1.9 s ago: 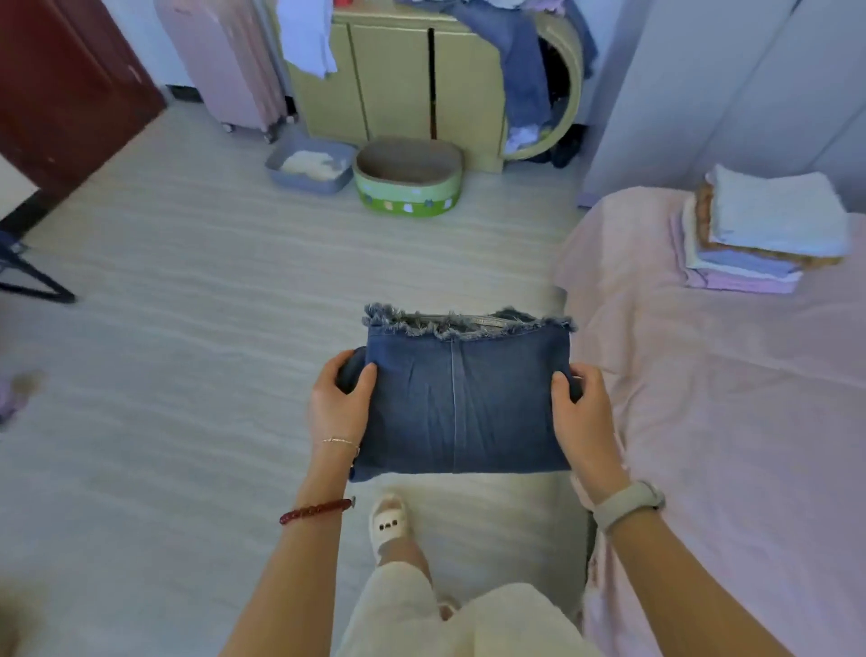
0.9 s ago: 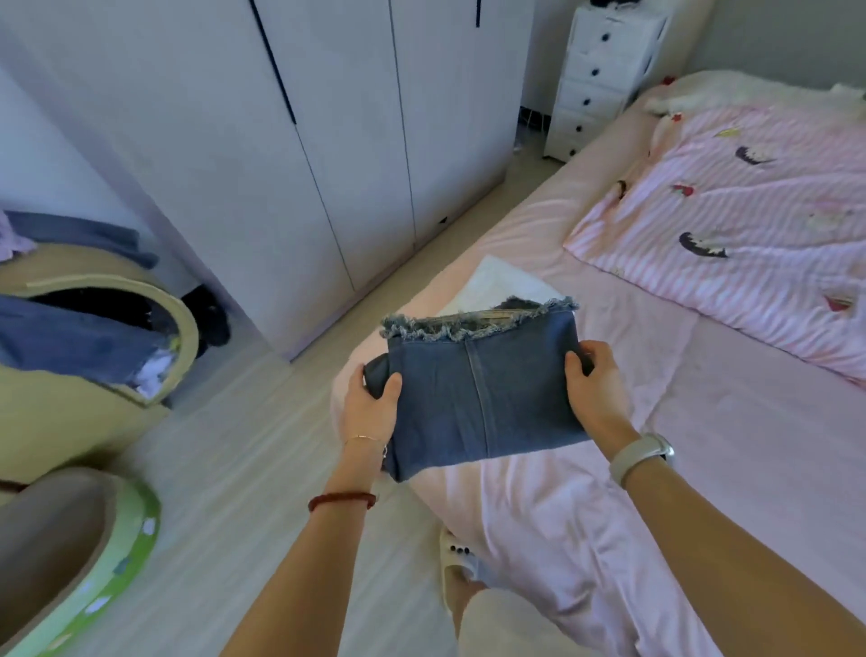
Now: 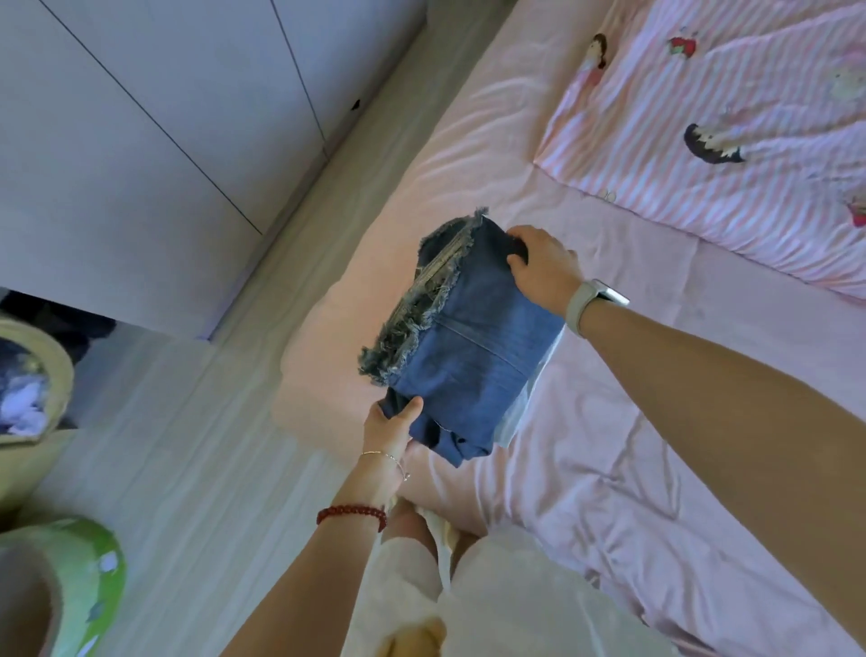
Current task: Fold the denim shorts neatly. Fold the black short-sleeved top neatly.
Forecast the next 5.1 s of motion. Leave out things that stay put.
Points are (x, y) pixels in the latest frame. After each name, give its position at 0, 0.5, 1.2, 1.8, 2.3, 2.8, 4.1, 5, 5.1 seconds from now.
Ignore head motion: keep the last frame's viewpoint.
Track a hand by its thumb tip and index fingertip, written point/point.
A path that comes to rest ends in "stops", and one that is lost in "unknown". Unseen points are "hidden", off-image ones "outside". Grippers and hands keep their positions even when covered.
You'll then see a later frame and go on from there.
frayed blue denim shorts: (460, 339) (475, 326) (478, 331) (482, 325) stops
left hand: (424, 400)/(410, 400) (483, 373)/(463, 327) (504, 402)/(462, 347) (588, 375)/(580, 334) outside outside outside outside outside
right hand: (514, 253)/(511, 233) (488, 326)/(489, 290) (489, 320)/(483, 285) (700, 445)/(689, 416) outside outside outside outside outside

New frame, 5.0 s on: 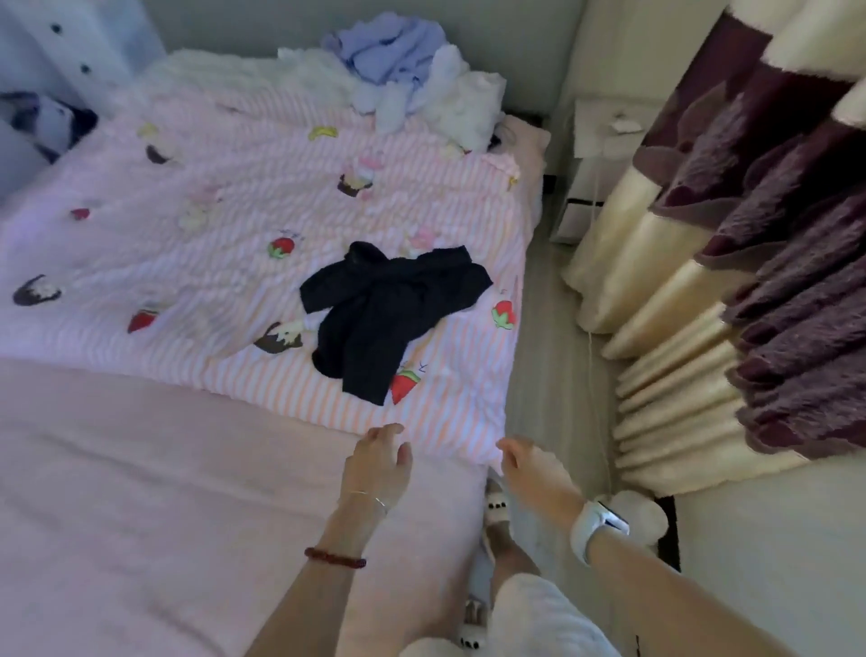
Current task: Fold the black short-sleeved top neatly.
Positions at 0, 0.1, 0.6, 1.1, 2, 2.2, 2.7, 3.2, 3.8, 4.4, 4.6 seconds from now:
black short-sleeved top: (386, 309) (386, 309) (389, 299) (385, 306) (287, 334) (219, 369) (204, 524) (254, 653) (284, 629) (270, 627) (290, 625)
left hand: (404, 440)/(401, 421) (390, 422)/(386, 406) (374, 343)/(348, 325) (348, 342)/(339, 341) (198, 303)/(214, 286) (139, 293)/(110, 254) outside outside (321, 629)/outside (286, 622)/(258, 643) outside
right hand: (507, 454)/(494, 443) (488, 412)/(476, 405) (412, 268)/(404, 246) (403, 286)/(398, 266) (256, 297)/(206, 253) (184, 269)/(153, 274) (204, 398)/(193, 417) (50, 562)/(58, 526) (288, 508)/(294, 500) (266, 491)/(248, 478) (251, 567)/(226, 573)

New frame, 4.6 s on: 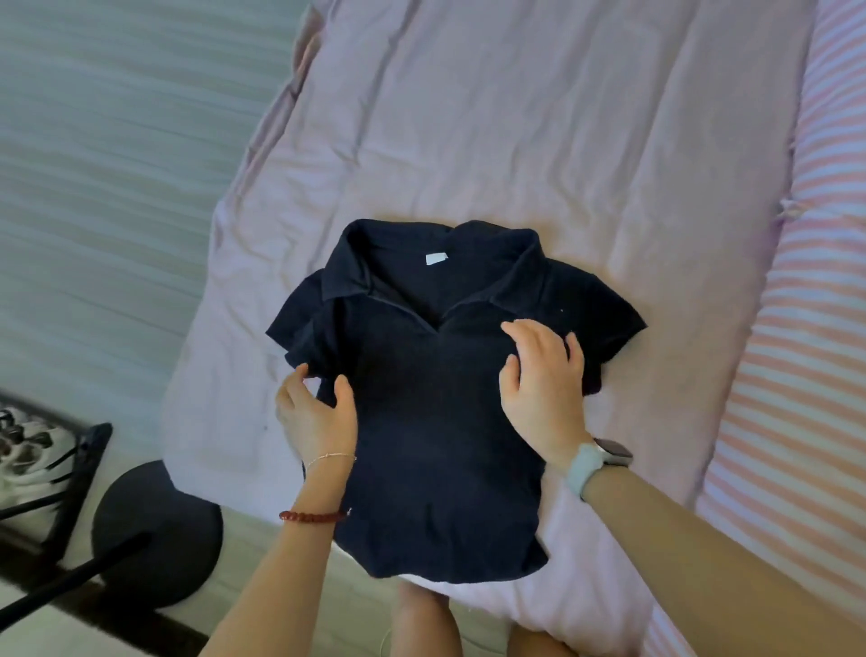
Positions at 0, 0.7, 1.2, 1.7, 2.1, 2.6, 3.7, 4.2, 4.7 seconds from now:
black short-sleeved top: (440, 400) (420, 391) (418, 381) (428, 386) (435, 388) (433, 394) (427, 384) (424, 307) (434, 304)
left hand: (339, 378)/(307, 367) (274, 301)/(273, 298) (300, 342)/(295, 332) (269, 354)/(261, 358) (346, 498)/(341, 494) (306, 508)/(308, 520) (258, 432)/(249, 435) (284, 228)/(284, 232) (332, 281)/(301, 252)
right hand: (514, 362)/(508, 327) (349, 257)/(356, 245) (334, 316)/(321, 304) (375, 405)/(365, 373) (502, 518)/(506, 479) (533, 536)/(536, 538) (572, 457)/(567, 473) (586, 250)/(567, 252) (531, 277)/(543, 257)

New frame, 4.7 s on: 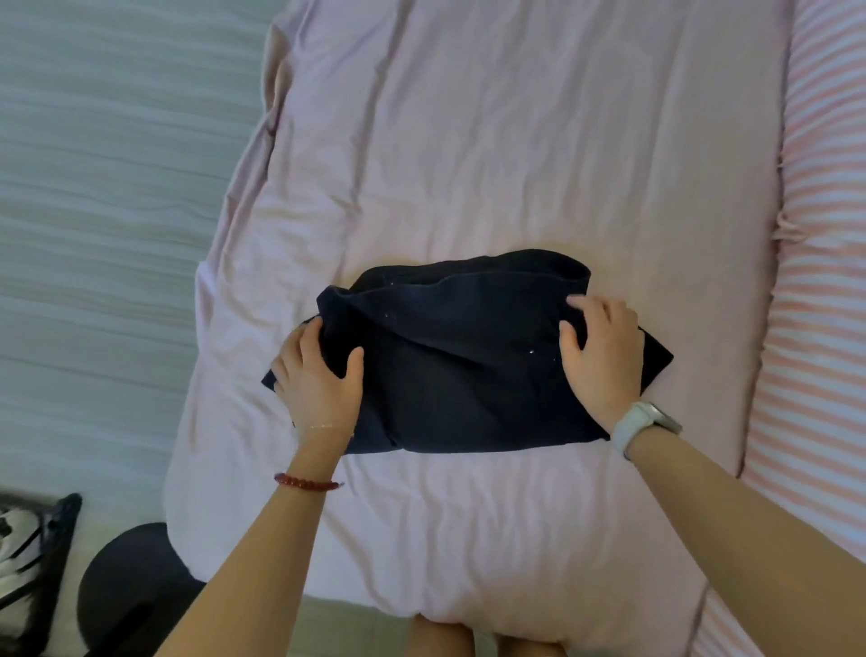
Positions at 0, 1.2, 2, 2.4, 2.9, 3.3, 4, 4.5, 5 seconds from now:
black short-sleeved top: (467, 359) (466, 354) (466, 359) (464, 361) (442, 363) (433, 361) (365, 366) (361, 381) (366, 379)
left hand: (356, 348)/(316, 320) (342, 412)/(348, 430) (469, 428)/(466, 378) (465, 407)/(462, 369) (440, 405)/(432, 372) (421, 398)/(416, 368) (287, 424)/(297, 409) (306, 401)/(318, 406) (351, 388)/(333, 355)
right hand: (565, 324)/(573, 301) (595, 393)/(591, 392) (612, 376)/(618, 375) (610, 373)/(608, 360) (564, 364)/(571, 345) (534, 357)/(563, 331) (358, 408)/(344, 386) (379, 332)/(357, 292) (367, 333)/(345, 299)

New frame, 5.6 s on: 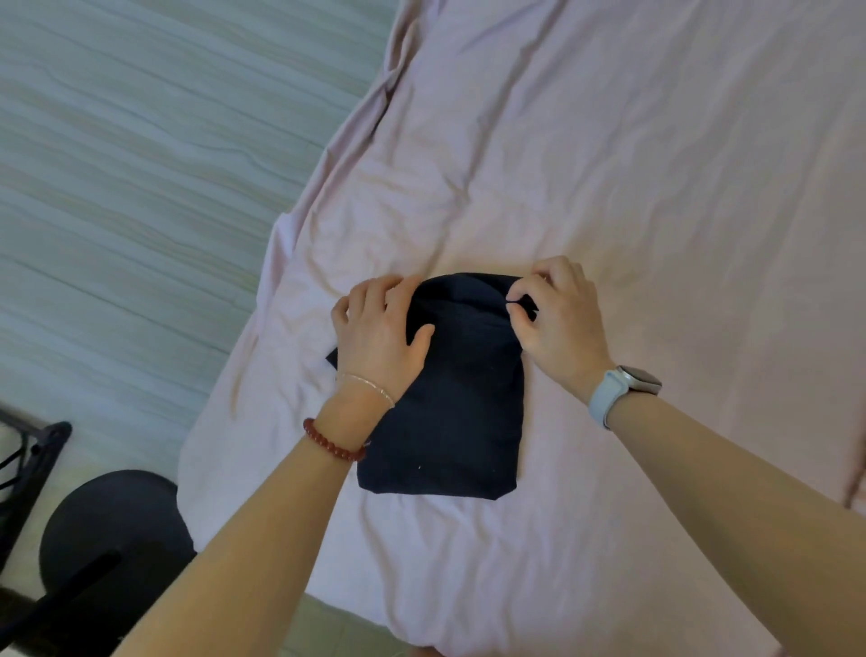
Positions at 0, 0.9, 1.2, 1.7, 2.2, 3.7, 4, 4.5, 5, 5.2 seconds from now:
black short-sleeved top: (444, 386) (444, 392) (444, 391) (441, 390) (441, 392) (420, 399) (418, 418) (314, 580) outside outside
left hand: (424, 322)/(411, 273) (405, 330)/(409, 331) (430, 312)/(425, 320) (395, 291)/(389, 262) (381, 423)/(342, 437) (329, 419)/(301, 395) (306, 433)/(286, 395) (83, 632)/(68, 561) outside outside
right hand: (518, 305)/(516, 299) (547, 354)/(520, 337) (536, 334)/(519, 331) (539, 308)/(527, 289) (450, 306)/(449, 268) (474, 350)/(473, 329) (479, 374)/(477, 349) (412, 554)/(400, 519) outside outside

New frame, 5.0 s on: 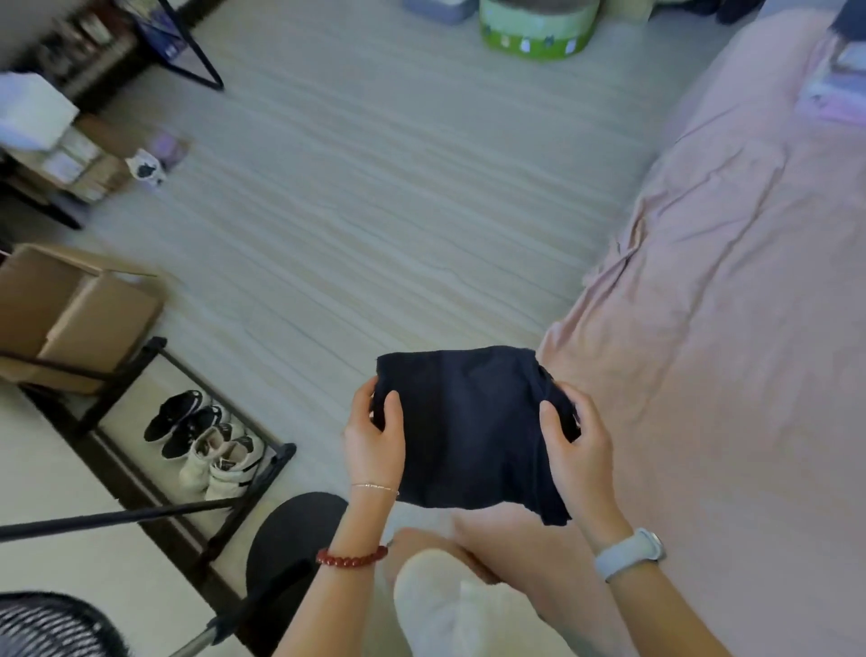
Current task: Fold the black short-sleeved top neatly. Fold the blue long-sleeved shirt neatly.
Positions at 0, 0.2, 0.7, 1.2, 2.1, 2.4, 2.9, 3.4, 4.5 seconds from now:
black short-sleeved top: (471, 429) (429, 357) (454, 105) outside outside outside outside stops
left hand: (389, 389)/(380, 371) (354, 319)/(346, 307) (397, 62)/(393, 58) outside outside outside outside outside outside
right hand: (541, 403)/(544, 383) (489, 326)/(492, 307) (511, 67)/(515, 50) outside outside outside outside outside (807, 33)/(822, 53)

